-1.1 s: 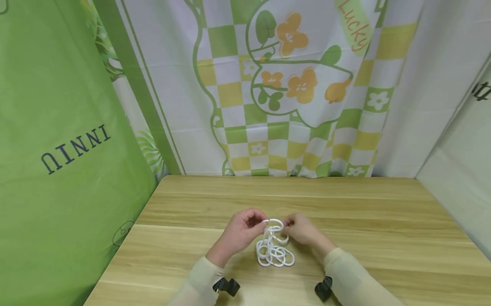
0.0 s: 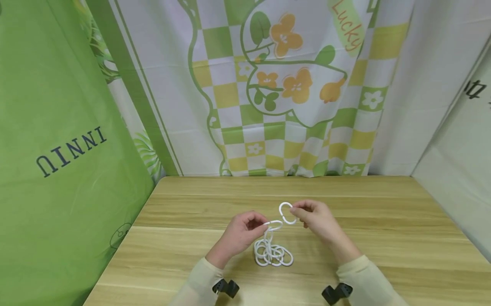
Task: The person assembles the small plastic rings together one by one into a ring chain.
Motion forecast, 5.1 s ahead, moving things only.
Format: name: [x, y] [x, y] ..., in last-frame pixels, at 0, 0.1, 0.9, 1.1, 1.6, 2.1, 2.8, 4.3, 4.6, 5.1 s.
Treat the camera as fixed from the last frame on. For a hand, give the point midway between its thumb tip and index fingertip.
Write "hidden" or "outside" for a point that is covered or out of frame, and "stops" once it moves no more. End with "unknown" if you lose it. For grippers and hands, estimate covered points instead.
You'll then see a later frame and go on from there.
white plastic ring chain: [272, 248] [272, 248] [273, 250] [272, 250] [273, 251] [276, 250] [294, 250] [320, 257] stops
single white plastic ring: [288, 213] [286, 216] [279, 221] [279, 221] [281, 217] [288, 212] [331, 202] [362, 210] stops
left hand: [271, 224] [272, 225] [274, 229] [275, 229] [277, 233] [273, 234] [262, 248] [275, 260] [275, 264] [267, 266]
right hand: [293, 209] [292, 211] [286, 215] [286, 216] [287, 212] [295, 213] [335, 204] [367, 208] stops

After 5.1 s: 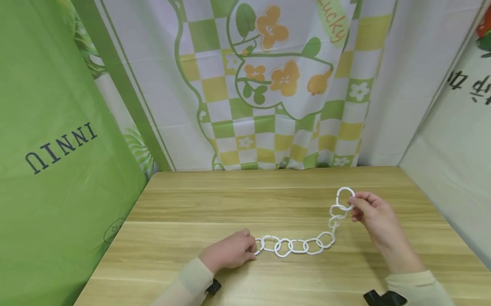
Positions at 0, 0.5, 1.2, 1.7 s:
white plastic ring chain: [305, 246] [301, 246] [283, 228] [274, 209]
left hand: [258, 255] [247, 239] [220, 206] [202, 196]

